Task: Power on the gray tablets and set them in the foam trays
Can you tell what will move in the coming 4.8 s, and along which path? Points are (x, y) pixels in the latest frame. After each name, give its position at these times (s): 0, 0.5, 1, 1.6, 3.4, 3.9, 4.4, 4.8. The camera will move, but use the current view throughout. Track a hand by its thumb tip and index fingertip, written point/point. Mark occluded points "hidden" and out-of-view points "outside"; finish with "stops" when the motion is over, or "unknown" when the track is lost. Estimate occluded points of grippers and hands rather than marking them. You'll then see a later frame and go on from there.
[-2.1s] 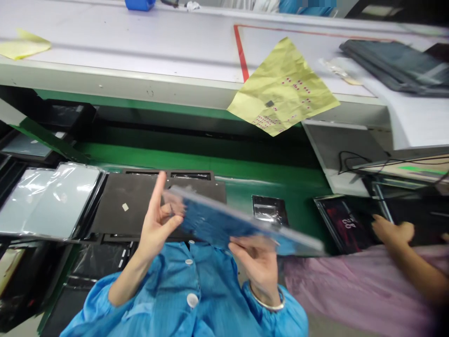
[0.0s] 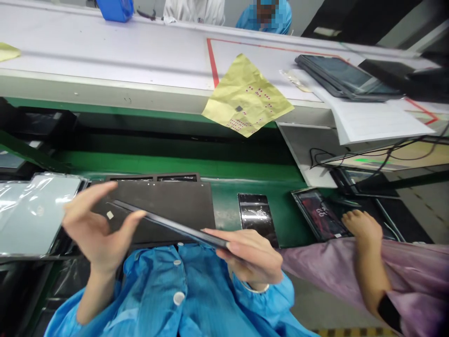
gray tablet with pink-purple wallpaper: (172, 226) (143, 241) (136, 245) (192, 245) (170, 229) (170, 234) (180, 218) (183, 212)
left hand: (149, 212)/(121, 187) (77, 224)/(118, 221) (134, 239)/(151, 224) (147, 239)/(165, 228) unknown
right hand: (216, 251)/(233, 242) (214, 260)/(205, 254) (199, 248)/(193, 225) (214, 236)/(206, 227) (223, 209)/(218, 170) (219, 207)/(214, 170) (200, 193)/(203, 175) (194, 197)/(196, 187)

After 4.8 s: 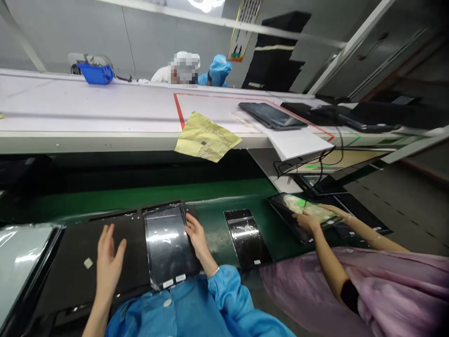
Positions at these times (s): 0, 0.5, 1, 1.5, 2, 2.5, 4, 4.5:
gray tablet with pink-purple wallpaper: (170, 245) (181, 240) (222, 237) (264, 232) (254, 200) (255, 179) (218, 196) (218, 196)
black foam tray with small sticker: (119, 260) (139, 249) (181, 233) (229, 227) (228, 197) (233, 178) (192, 197) (192, 197)
gray tablet in plastic sleeve: hidden hidden hidden (117, 241) (117, 241) hidden (104, 257) (84, 266)
right hand: (181, 227)/(182, 216) (188, 245)/(196, 227) (232, 243)/(235, 234) (269, 233)/(269, 232) (257, 205)/(258, 205) (252, 187)/(254, 187) (142, 259)/(145, 256) (145, 260)/(144, 248)

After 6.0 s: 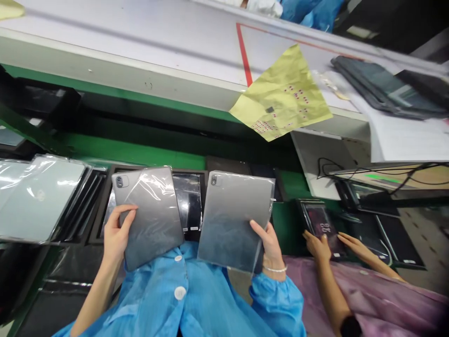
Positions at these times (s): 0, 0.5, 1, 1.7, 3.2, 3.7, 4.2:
gray tablet in plastic sleeve: (149, 215) (191, 226) (199, 231) (194, 228) (204, 250) (202, 257) (208, 250)
gray tablet in plastic sleeve: (236, 221) hidden hidden (252, 240) (203, 271) (198, 276) (205, 268)
left hand: (135, 209)/(135, 210) (179, 230)/(184, 234) (188, 242)/(196, 245) (202, 246)/(205, 238) (186, 244)/(181, 231) (185, 241)/(184, 233) (174, 242)/(177, 229)

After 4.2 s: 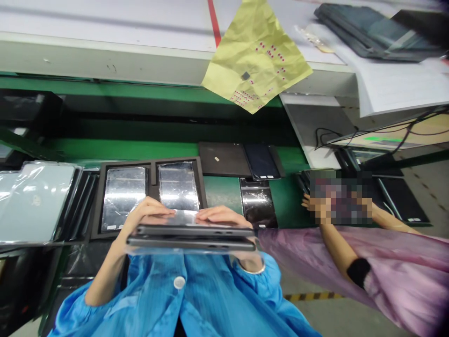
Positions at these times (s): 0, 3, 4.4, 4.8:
gray tablet in plastic sleeve: (193, 227) (175, 230) (247, 196) (241, 214)
gray tablet in plastic sleeve: (192, 244) (177, 242) (252, 207) (244, 227)
left hand: (162, 225)/(165, 214) (176, 240)/(174, 225) (172, 247)/(172, 218) (171, 253)/(176, 227)
right hand: (229, 244)/(215, 218) (180, 232)/(168, 210) (241, 198)/(222, 191) (235, 196)/(225, 208)

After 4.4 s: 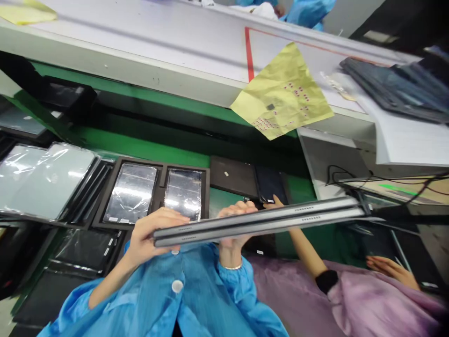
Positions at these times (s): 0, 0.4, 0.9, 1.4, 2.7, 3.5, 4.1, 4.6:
gray tablet in plastic sleeve: (256, 216) (247, 233) (193, 245) (190, 218) hidden (195, 213) (184, 226) hidden
gray tablet in plastic sleeve: (260, 227) (248, 246) (241, 291) (244, 231) (222, 221) (230, 227) (212, 226) (224, 223)
left hand: (178, 248)/(183, 221) (177, 254)/(187, 230) (172, 193)/(183, 200) (165, 214)/(164, 203) unknown
right hand: (249, 217)/(230, 206) (242, 214)/(229, 223) (215, 239)/(212, 248) (254, 241)/(217, 215) (236, 224)/(233, 219) (251, 236)/(246, 232) (223, 233)/(230, 218) (230, 227)/(244, 217)

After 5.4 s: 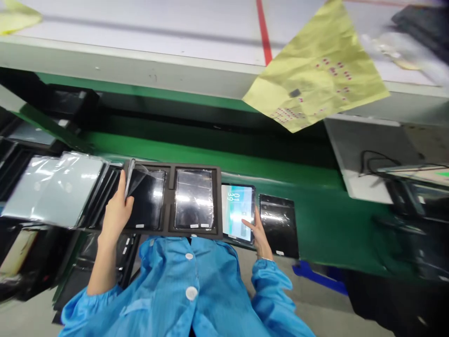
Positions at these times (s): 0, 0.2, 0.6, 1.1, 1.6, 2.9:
gray tablet in plastic sleeve: (133, 185) (116, 194) (151, 208) (214, 230) (224, 238) (248, 241)
left hand: (132, 197)/(123, 173) (117, 194)/(108, 173) (131, 200)/(133, 192) (182, 230)/(196, 234) (185, 237)/(203, 243) (217, 228)/(206, 183)
right hand: (242, 218)/(248, 204) (243, 217)/(247, 205) (249, 209)/(247, 203) (232, 231)/(232, 223) (241, 240)/(240, 229) (260, 244)/(266, 239)

